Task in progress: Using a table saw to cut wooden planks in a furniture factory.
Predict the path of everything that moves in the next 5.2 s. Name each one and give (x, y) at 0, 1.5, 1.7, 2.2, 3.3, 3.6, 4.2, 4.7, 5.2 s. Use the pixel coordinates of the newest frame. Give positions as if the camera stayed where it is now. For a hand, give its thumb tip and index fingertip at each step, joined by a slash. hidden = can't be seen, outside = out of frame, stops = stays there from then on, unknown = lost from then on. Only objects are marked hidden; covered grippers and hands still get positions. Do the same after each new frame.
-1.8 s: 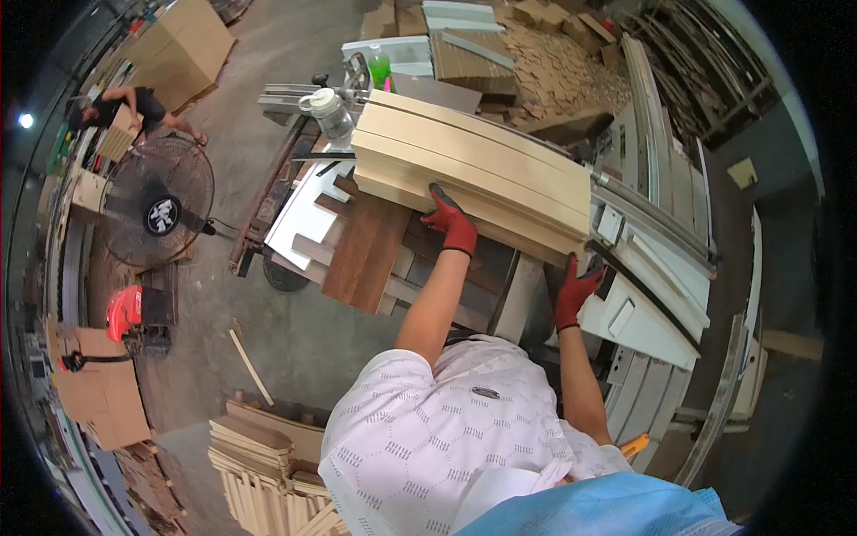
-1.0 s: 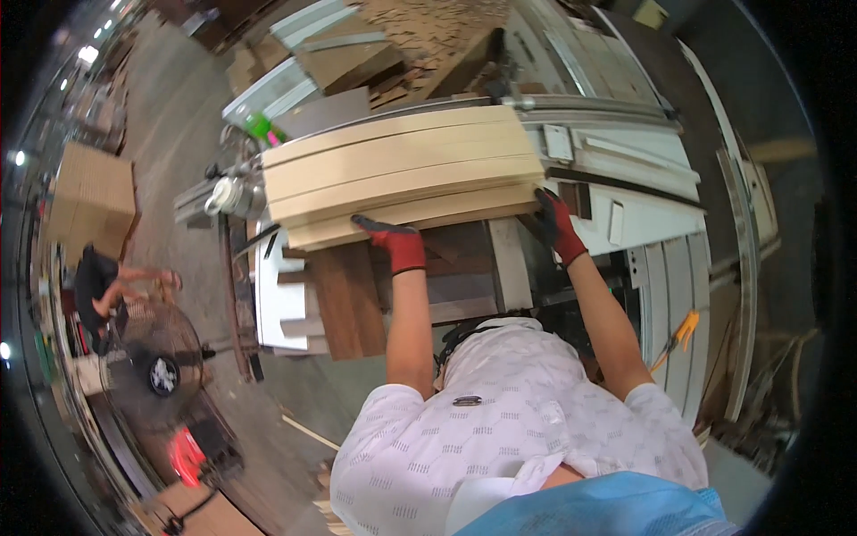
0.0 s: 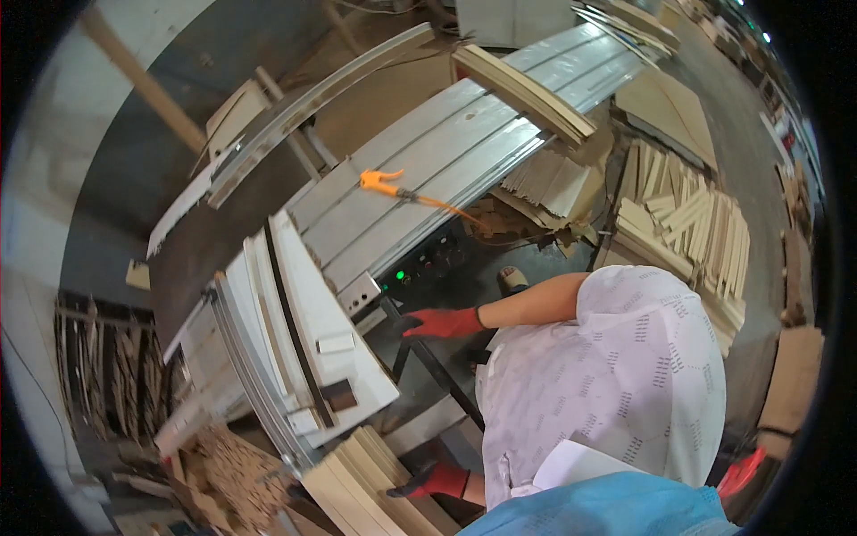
bundle of light wooden strips: (517, 99) (533, 97) (516, 102) (497, 121) (476, 129) (475, 136) (458, 116) (377, 134) (186, 274)
left hand: (367, 481)/(359, 480) (524, 163)/(526, 174) (512, 183)/(525, 192) (508, 197)/(511, 207) (490, 206)/(497, 209) (497, 207)/(498, 213) (486, 235)/(471, 220) (422, 263)/(390, 242) (274, 278)/(254, 281)
right hand: (404, 337)/(399, 326) (543, 188)/(540, 187) (533, 188)/(535, 183) (522, 193)/(523, 192) (503, 199)/(499, 198) (519, 188)/(518, 182) (475, 154)/(470, 158) (401, 43)/(381, 51) (159, 292)/(136, 245)

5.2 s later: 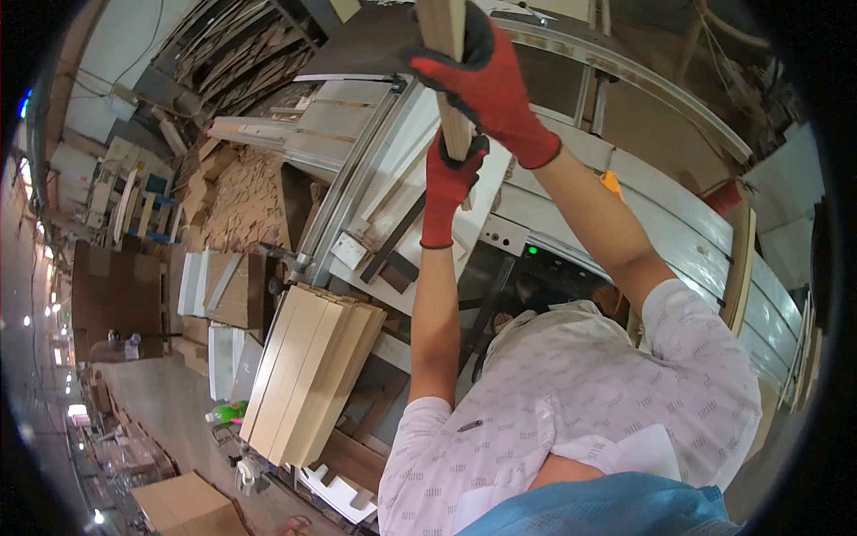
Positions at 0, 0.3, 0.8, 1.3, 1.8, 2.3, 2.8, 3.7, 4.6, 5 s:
bundle of light wooden strips: (451, 80) (417, 79) (423, 85) (446, 81) (495, 69) (433, 155) (427, 164) (430, 161) (430, 168) (423, 168)
left hand: (486, 154)/(467, 134) (462, 156)/(440, 143) (461, 162)/(443, 152) (474, 168)/(451, 159) (465, 160)/(439, 143) (419, 192)/(400, 169) (417, 199)/(401, 177) (412, 203)/(408, 178) (436, 168)/(428, 149) (434, 175)/(426, 155)
right hand: (408, 62)/outside (387, 87)/(400, 49) (398, 104)/(412, 75) (419, 111)/(430, 74) (535, 37)/(521, 35) (470, 103)/(469, 103) (466, 127)/(473, 124) (459, 118)/(459, 98) (491, 93)/(500, 91) (457, 149)/(424, 129)

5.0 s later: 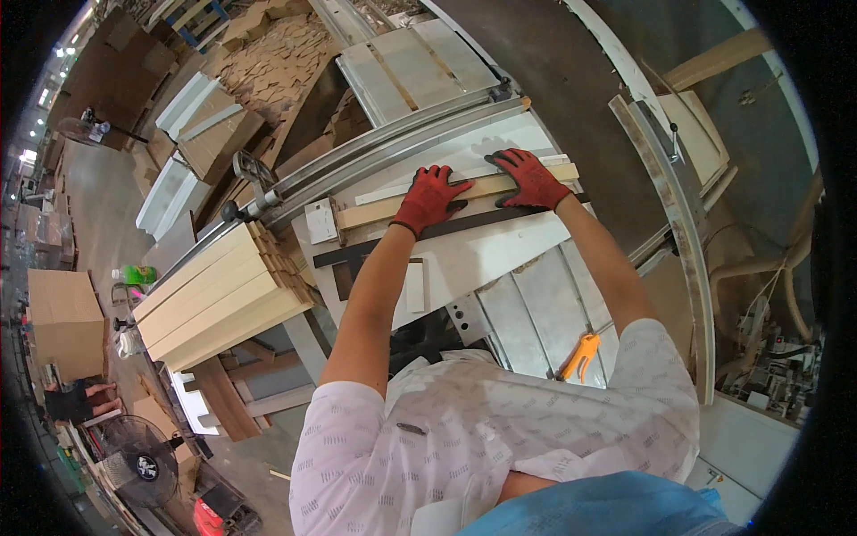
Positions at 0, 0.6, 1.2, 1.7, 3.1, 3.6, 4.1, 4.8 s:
sliding saw table with white jig: (453, 225) (448, 226) (470, 224) (468, 222) (467, 223) (465, 223) (461, 218) (456, 218)
left hand: (461, 207)/(472, 183) (405, 220)/(398, 170) (394, 225)/(387, 188) (390, 222)/(382, 185) (390, 221)/(382, 183) (395, 217)/(384, 181) (399, 211)/(384, 172) (407, 210)/(390, 174)

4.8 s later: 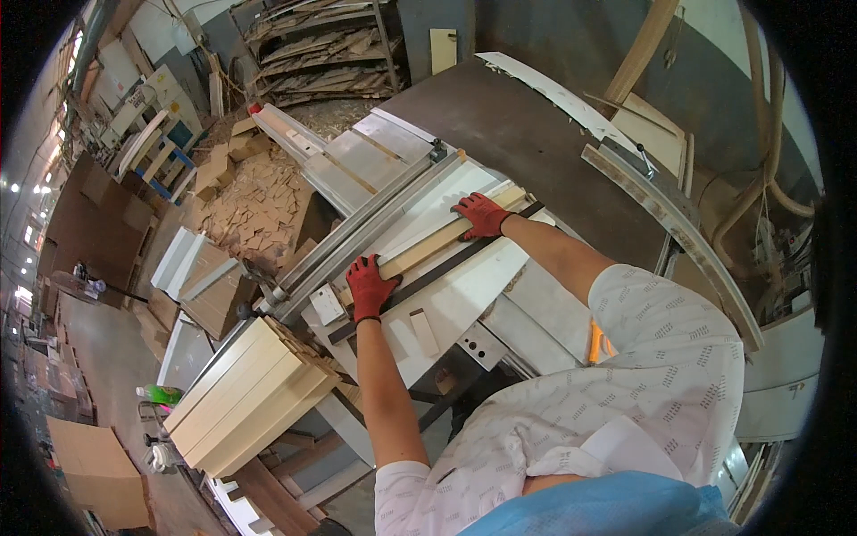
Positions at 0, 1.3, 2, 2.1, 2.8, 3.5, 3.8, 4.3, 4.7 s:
bundle of light wooden strips: (433, 244) (425, 250) (465, 291) (475, 284) (586, 203) (479, 246) (462, 240) (445, 242) (442, 246)
small white-faced spacer block: (423, 331) (423, 331) (423, 330) (423, 330) (423, 329) (342, 292) stops
left hand: (397, 281)/(373, 255) (356, 306)/(347, 267) (419, 353)/(408, 331) (433, 356)/(409, 331) (441, 349)/(411, 341) (359, 298)/(341, 291) (351, 306)/(335, 296) (422, 273)/(411, 246) (418, 276)/(419, 249)
right hand: (464, 238)/(454, 209) (430, 257)/(433, 224) (485, 255)/(471, 254) (501, 245)/(488, 242) (570, 247)/(572, 235) (520, 254)/(508, 226) (490, 234)/(470, 215) (481, 236)/(459, 217) (483, 238)/(463, 210)

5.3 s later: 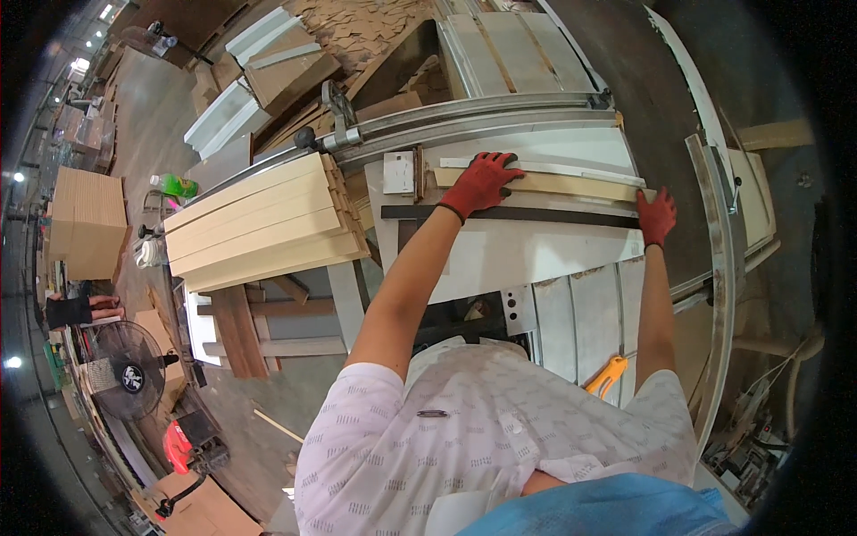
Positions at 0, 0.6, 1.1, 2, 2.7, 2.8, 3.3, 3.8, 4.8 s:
bundle of light wooden strips: (544, 182) (546, 185) (565, 190) (557, 188) (554, 190) (554, 189) (544, 187) stops
sliding saw table with white jig: (517, 214) (517, 214) (517, 214) (548, 218) (548, 219) stops
left hand: (509, 196)/(526, 174) (500, 197)/(514, 175) (544, 202)/(557, 183) (552, 200)/(566, 184) (527, 202)/(546, 178) (508, 199)/(525, 165) (489, 200)/(499, 157) (489, 196)/(491, 158) unknown
right hand: (638, 193)/(663, 188) (655, 202)/(664, 211) (655, 208)/(664, 217) (589, 206)/(594, 170) (580, 207)/(586, 174) stops

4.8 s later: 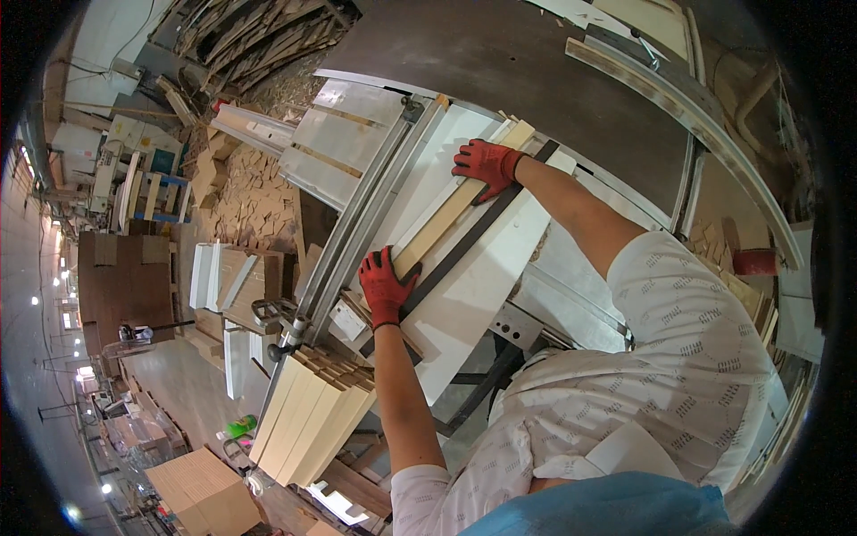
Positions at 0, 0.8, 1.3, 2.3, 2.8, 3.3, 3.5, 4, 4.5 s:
sliding saw table with white jig: (458, 253) (457, 251) (457, 251) (458, 244) (455, 233) (451, 241) (454, 240) (453, 244) (442, 243)
right hand: (479, 200)/(457, 172) (477, 199)/(455, 170) (479, 198)/(456, 170) (483, 195)/(459, 164) (475, 191)/(453, 155) (480, 192)/(458, 157) (483, 189)/(460, 155) (478, 191)/(453, 158) (477, 186)/(451, 152)

